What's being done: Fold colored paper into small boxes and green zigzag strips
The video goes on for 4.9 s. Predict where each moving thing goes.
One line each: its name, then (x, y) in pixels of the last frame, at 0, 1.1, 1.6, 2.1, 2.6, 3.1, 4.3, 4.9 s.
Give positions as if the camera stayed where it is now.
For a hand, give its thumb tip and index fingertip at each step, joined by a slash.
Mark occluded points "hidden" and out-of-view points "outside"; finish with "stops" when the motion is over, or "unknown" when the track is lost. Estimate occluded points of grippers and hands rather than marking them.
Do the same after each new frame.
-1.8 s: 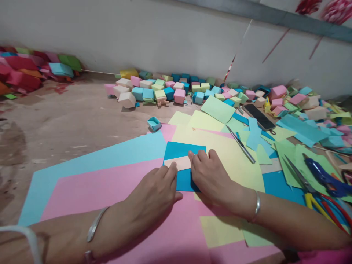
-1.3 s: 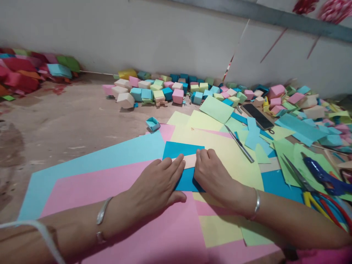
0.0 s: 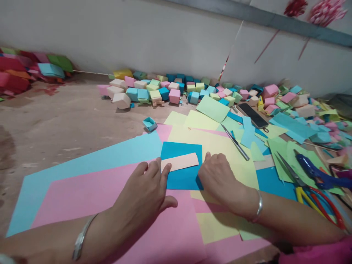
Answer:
peach folded paper: (180, 162) (178, 164) (177, 157) (177, 156) (177, 156) (177, 154) stops
left hand: (170, 198)/(166, 171) (171, 167)/(174, 170) (170, 160)/(172, 163) (172, 169)/(162, 175) (172, 172)/(168, 176) (165, 173)/(173, 174) (167, 155)/(171, 141) (165, 153)/(165, 156)
right hand: (211, 170)/(209, 172) (184, 158)/(183, 161) (186, 155)/(187, 160) (195, 165)/(194, 168) (190, 162)/(186, 159) (185, 167)/(185, 166) (185, 156)/(191, 158) (186, 151)/(197, 157)

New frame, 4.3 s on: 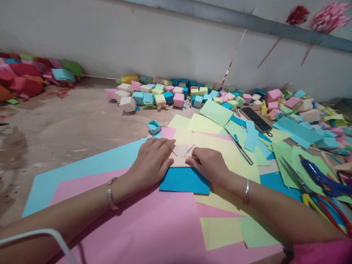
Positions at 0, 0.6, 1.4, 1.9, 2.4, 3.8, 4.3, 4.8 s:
peach folded paper: (181, 155) (179, 154) (182, 149) (182, 150) (182, 154) (171, 158) (177, 167) (180, 171)
left hand: (171, 157)/(175, 143) (170, 155)/(169, 158) (177, 157)/(170, 142) (178, 158)/(170, 140) (174, 156)/(172, 156) (179, 165)/(185, 167) (173, 165)/(184, 155) (175, 171)/(185, 163)
right hand: (188, 159)/(194, 161) (190, 153)/(200, 160) (191, 153)/(200, 157) (190, 154)/(194, 157) (190, 157)/(190, 154) (182, 166)/(181, 168) (195, 173)/(186, 174) (194, 176)/(183, 177)

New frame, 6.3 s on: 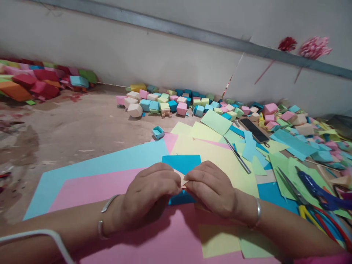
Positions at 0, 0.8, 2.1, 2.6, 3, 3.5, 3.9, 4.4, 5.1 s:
peach folded paper: (182, 181) (186, 167) (170, 159) (173, 160) (185, 171) (184, 174) (185, 160) (183, 158) (187, 159)
left hand: (173, 187)/(179, 197) (182, 169)/(181, 174) (185, 171)/(186, 171) (180, 170)/(182, 175) (181, 178)/(182, 186) (182, 185)/(178, 193) (185, 174)/(181, 159) (182, 164)/(177, 156) (183, 166)/(181, 164)
right hand: (191, 188)/(188, 192) (194, 165)/(194, 171) (187, 168)/(186, 171) (185, 176)/(188, 176) (197, 170)/(193, 173) (193, 170)/(195, 176) (201, 149)/(202, 141) (200, 149)/(198, 149) (200, 159)/(195, 161)

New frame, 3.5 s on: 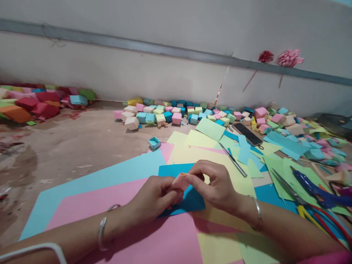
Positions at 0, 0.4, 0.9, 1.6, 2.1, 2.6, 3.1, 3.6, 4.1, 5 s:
peach folded paper: (180, 183) (181, 169) (179, 166) (183, 167) (183, 169) (180, 177) (176, 176) (180, 177) stops
left hand: (179, 194)/(176, 202) (182, 182)/(177, 167) (178, 173)/(173, 165) (179, 174)/(177, 173) (168, 186)/(180, 177) (164, 197)/(171, 199) (168, 192)/(177, 194) (161, 195)/(170, 197) (162, 194)/(171, 197) (171, 184)/(170, 191)
right hand: (187, 177)/(190, 183) (196, 156)/(196, 149) (195, 157)/(193, 157) (195, 166)/(191, 169) (194, 175)/(186, 177) (189, 186)/(194, 192) (186, 192)/(175, 175) (205, 183)/(200, 180) (191, 200)/(178, 181) (207, 200)/(201, 180)

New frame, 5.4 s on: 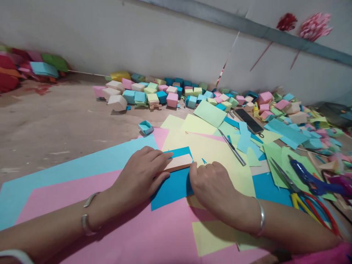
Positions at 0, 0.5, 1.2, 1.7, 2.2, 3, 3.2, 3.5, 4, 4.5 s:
peach folded paper: (176, 163) (168, 164) (167, 168) (171, 160) (170, 160) (174, 160) (174, 160) (172, 160) (172, 160) (166, 163)
left hand: (168, 172)/(172, 160) (171, 168)/(166, 177) (164, 162)/(167, 157) (162, 163)/(162, 162) (162, 164)/(160, 164) (164, 165)/(162, 164) (164, 164)/(161, 165) (160, 161)/(162, 163) (165, 159)/(165, 162) (128, 169)/(138, 180)
right hand: (202, 177)/(196, 176) (186, 161)/(180, 159) (184, 171)/(181, 174) (186, 172)/(182, 173) (187, 169)/(180, 164) (205, 163)/(198, 167) (201, 161)/(197, 163) (193, 165)/(188, 161) stops

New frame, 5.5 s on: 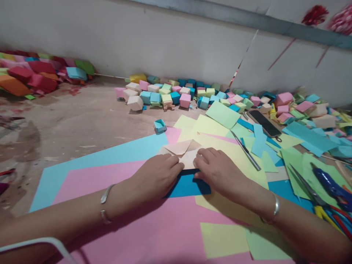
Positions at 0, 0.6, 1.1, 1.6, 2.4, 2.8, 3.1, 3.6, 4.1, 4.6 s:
peach folded paper: (182, 155) (183, 155) (181, 156) (184, 154) (178, 157) (187, 152) (188, 155) (181, 172) (186, 160) (186, 159)
dark blue paper square: (188, 178) (188, 178) (188, 178) (188, 178) (188, 178) (188, 178) (188, 178) (184, 171) (187, 169) (187, 169)
left hand: (173, 177)/(178, 178) (169, 162)/(167, 162) (158, 170)/(150, 168) (170, 192)/(174, 181) (174, 201)/(147, 200) (170, 166)/(178, 164) (168, 159)/(176, 165) (166, 159)/(179, 167) (165, 168)/(172, 167) (172, 173)/(187, 172)
right hand: (196, 170)/(201, 168) (198, 159)/(201, 157) (208, 159)/(212, 159) (208, 159)/(208, 162) (208, 158)/(210, 163) (207, 152)/(206, 156) (218, 140)/(199, 135) (198, 171)/(199, 177) (197, 162)/(195, 157) (201, 160)/(201, 161)

